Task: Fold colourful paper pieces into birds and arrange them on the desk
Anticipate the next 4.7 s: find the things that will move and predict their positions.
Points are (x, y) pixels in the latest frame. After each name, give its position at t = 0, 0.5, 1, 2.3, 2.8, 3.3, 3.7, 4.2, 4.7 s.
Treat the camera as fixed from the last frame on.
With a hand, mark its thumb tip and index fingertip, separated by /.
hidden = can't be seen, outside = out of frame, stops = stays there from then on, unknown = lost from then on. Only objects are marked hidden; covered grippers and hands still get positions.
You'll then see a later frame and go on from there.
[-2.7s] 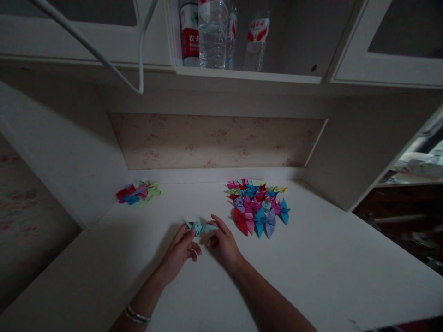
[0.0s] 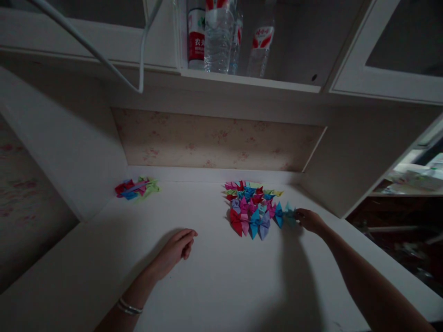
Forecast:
lavender folded paper: (136, 187) (136, 187) (136, 187) hidden (149, 173) (146, 181) (134, 174) (173, 203) (206, 234)
light green paper crane: (152, 188) (152, 188) (152, 188) (152, 188) (155, 184) (174, 185) stops
magenta folded paper: hidden hidden hidden (143, 184) (146, 180) (148, 187) (144, 195) stops
left hand: (195, 235)/(197, 238) (195, 236)/(197, 238) (195, 237)/(197, 239) (146, 189)/(142, 188) (146, 180)/(145, 181) (149, 189)/(146, 188) (134, 179)/(136, 180) (174, 204)/(173, 199) (199, 229)/(203, 224)

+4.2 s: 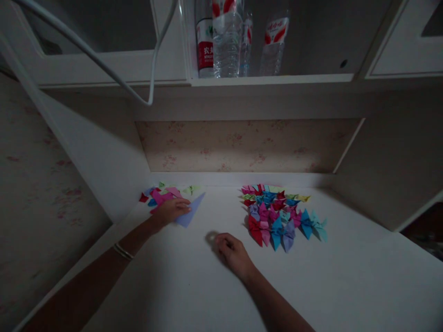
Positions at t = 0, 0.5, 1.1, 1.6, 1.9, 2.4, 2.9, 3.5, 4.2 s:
lavender folded paper: (190, 210) (222, 245) (217, 237) stops
left hand: (190, 210)/(190, 205) (216, 236)/(220, 232) (213, 234)/(213, 247) (203, 226)/(205, 239) (209, 232)/(210, 236) (212, 235)/(213, 237) (214, 237)/(215, 239) (208, 231)/(208, 241) (207, 231)/(207, 242)
right hand: (217, 241)/(214, 242) (232, 232)/(232, 236) (233, 229)/(233, 244) stops

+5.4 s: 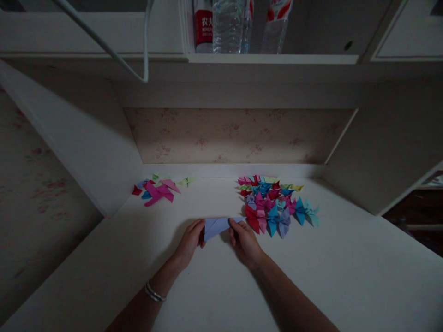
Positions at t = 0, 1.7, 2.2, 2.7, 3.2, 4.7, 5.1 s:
lavender folded paper: (217, 226) (271, 169) (276, 176) stops
left hand: (206, 221)/(206, 231) (262, 168)/(264, 170) (270, 175)/(269, 175) (267, 170)/(264, 172) (219, 200)/(218, 206) (210, 219)/(203, 231) (207, 218)/(204, 229)
right hand: (231, 218)/(233, 231) (216, 230)/(214, 233) unknown

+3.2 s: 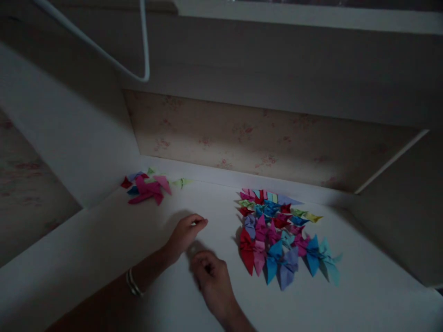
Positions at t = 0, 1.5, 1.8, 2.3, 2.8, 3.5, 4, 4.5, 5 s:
light green paper crane: (182, 183) (179, 180) (178, 185) (193, 243) (201, 267) (201, 268) (200, 269) (210, 263) (197, 265)
left hand: (209, 220)/(207, 227) (193, 242)/(181, 256) (189, 240)/(182, 254) (191, 252)/(194, 239) (198, 260)/(199, 266) (194, 258)/(200, 254) (194, 261)/(200, 256) (193, 262)/(194, 259) (198, 270)/(198, 275)
right hand: (195, 260)/(192, 266) (179, 188)/(179, 183) (181, 186)/(179, 187) (201, 239)/(200, 240) (217, 259)/(213, 256) (208, 263)/(205, 259) (209, 261)/(206, 260) (219, 258)/(215, 263) (205, 267)/(201, 274)

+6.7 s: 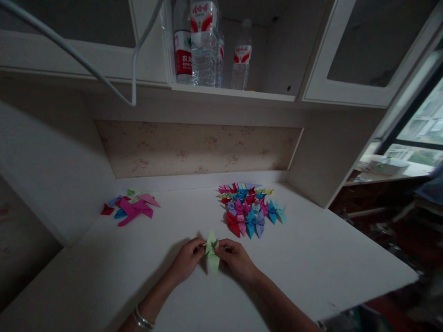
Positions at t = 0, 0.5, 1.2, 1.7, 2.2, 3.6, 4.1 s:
light green paper crane: (211, 251) (280, 214) (290, 213) stops
light pink folded paper: (149, 199) (149, 199) (149, 199) (149, 199) (149, 199) (149, 195) (156, 192)
left hand: (207, 247)/(209, 249) (208, 247)/(209, 253) (207, 243)/(208, 250) (205, 242)/(207, 248) (206, 245)/(208, 251) (163, 203)/(162, 202) (162, 203)/(161, 204)
right hand: (216, 249)/(217, 253) (285, 214)/(284, 215) (295, 212)/(294, 213) unknown

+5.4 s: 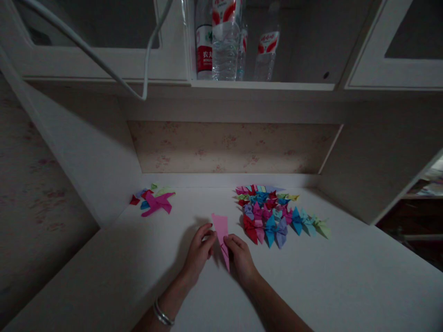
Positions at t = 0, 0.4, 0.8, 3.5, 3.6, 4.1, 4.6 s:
light pink folded paper: (221, 234) (214, 236) (214, 232) (279, 189) stops
left hand: (216, 233)/(214, 227) (208, 230)/(208, 233) (206, 229)/(204, 228) (257, 184)/(258, 186) (245, 194)/(246, 196) (205, 232)/(207, 234) (202, 235)/(205, 235)
right hand: (225, 237)/(226, 246) (222, 241)/(223, 249) (230, 240)/(229, 244) (228, 255)/(229, 264) (230, 252)/(230, 262) (229, 246)/(228, 255) (226, 252)/(227, 255)

